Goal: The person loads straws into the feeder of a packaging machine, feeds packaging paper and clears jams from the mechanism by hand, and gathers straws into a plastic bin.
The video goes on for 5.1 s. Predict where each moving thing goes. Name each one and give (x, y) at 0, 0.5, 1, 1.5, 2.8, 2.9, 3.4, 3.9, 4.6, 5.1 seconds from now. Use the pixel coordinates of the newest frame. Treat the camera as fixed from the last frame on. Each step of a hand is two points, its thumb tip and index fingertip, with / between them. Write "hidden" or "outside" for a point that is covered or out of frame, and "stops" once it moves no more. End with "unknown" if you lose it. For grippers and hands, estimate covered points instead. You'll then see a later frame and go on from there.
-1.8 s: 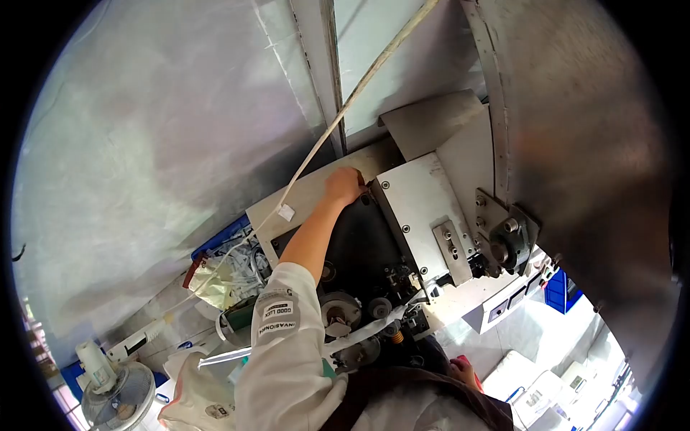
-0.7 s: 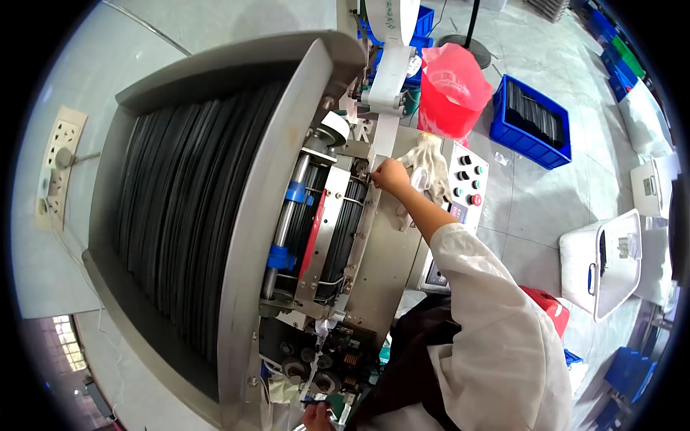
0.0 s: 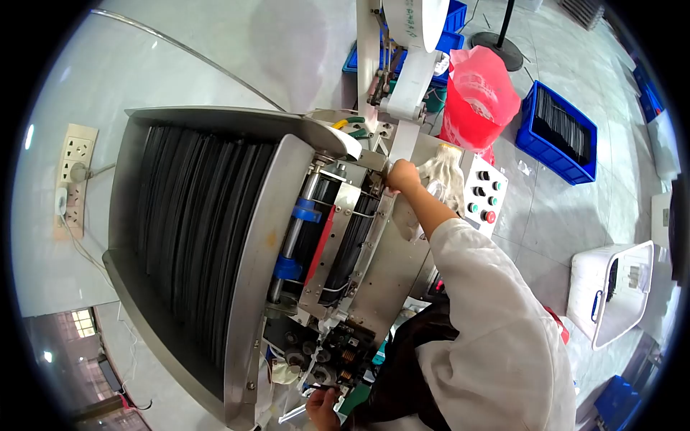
single black straw: (377, 195) (381, 186) (395, 167) (506, 104) hidden hidden hidden hidden hidden hidden
left hand: (327, 388)/(327, 394) (337, 389)/(336, 393) (353, 376)/(351, 380) (379, 345)/(379, 345) (342, 407)/(339, 399) (331, 412)/(328, 407) (302, 389)/(293, 387) (303, 387)/(297, 383) (370, 406)/(366, 404) (341, 315)/(340, 315)
right hand: (392, 182)/(392, 179) (396, 167)/(402, 165) (412, 138)/(417, 138) (534, 83)/(532, 82) (129, 381)/(109, 366) (145, 342)/(129, 326) (326, 396)/(320, 384) (455, 208)/(458, 178) outside outside

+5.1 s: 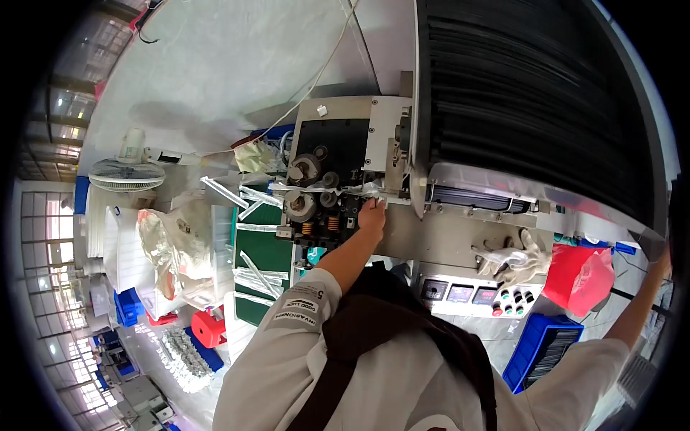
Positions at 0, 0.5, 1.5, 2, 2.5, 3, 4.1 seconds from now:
strip of white packaging paper: (329, 190) (329, 190) (329, 190) (329, 190) (329, 190) hidden (295, 186)
left hand: (381, 202)/(376, 201) (379, 202)/(374, 204) (367, 206)/(371, 208) (373, 206)/(375, 206) (383, 273)/(384, 269) (375, 276)/(375, 271) (258, 176)/(262, 180)

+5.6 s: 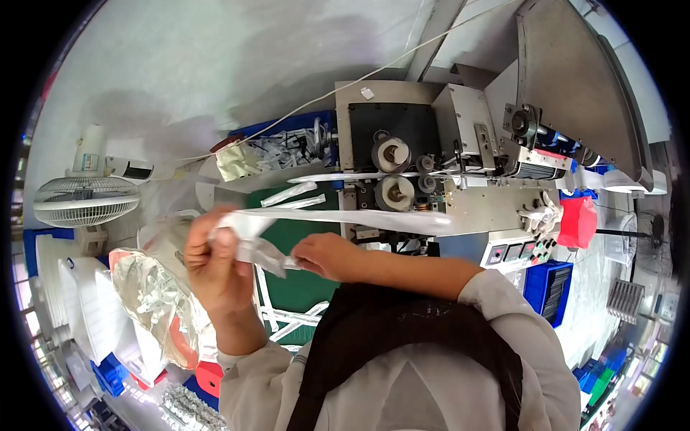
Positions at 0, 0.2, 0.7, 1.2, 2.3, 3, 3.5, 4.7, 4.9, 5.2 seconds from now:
strip of white packaging paper: (270, 219) (143, 258) (121, 317) hidden hidden hidden hidden hidden hidden hidden
white plastic bin with black straws: (483, 411) (483, 411) (483, 411) (483, 411) (483, 411) (483, 411) (483, 411) (488, 427) (492, 418) (486, 424)
left hand: (216, 236)/(216, 217) (135, 266)/(132, 253) (124, 335)/(122, 330) (146, 277)/(135, 282) (555, 282)/(561, 270) (544, 341)/(547, 338) (530, 384)/(528, 382) (517, 406)/(515, 405) (526, 392)/(526, 389) (520, 410)/(516, 406)
right hand: (303, 268)/(298, 256) (321, 277)/(317, 270) (358, 262)/(349, 243) (375, 276)/(371, 264) (514, 348)/(514, 343) (527, 383)/(529, 382) (497, 400)/(486, 402) (499, 429)/(493, 430) (509, 410)/(502, 412) (496, 426)/(491, 423)

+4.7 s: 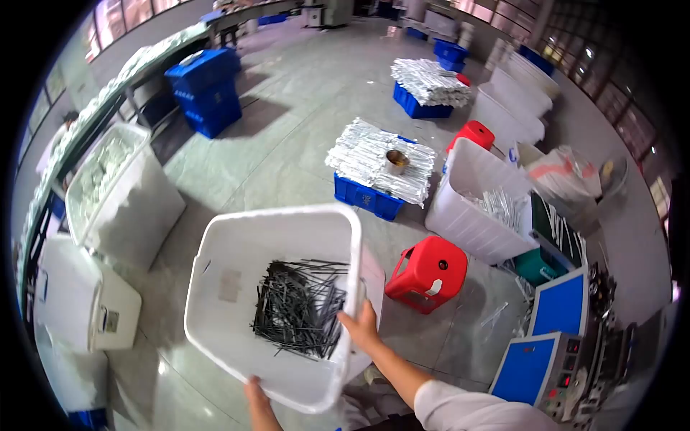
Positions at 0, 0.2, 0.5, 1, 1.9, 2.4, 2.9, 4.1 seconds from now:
white plastic bin with black straws: (282, 302) (304, 323) (304, 303) (302, 302) (318, 287) (287, 293) (269, 292) (265, 306)
left hand: (260, 378)/(261, 376) (295, 410)/(300, 411) (279, 384)/(285, 379) (277, 378)/(284, 375) (270, 366)/(279, 364) (254, 362)/(257, 363) (244, 371)/(248, 370) (265, 381)/(273, 382)
right hand: (344, 317)/(358, 305) (390, 357)/(398, 341) (365, 316)/(378, 311) (375, 312)/(385, 309) (349, 256)/(362, 252) (317, 246)/(324, 245) (297, 242)/(304, 247) (297, 257)/(301, 255)

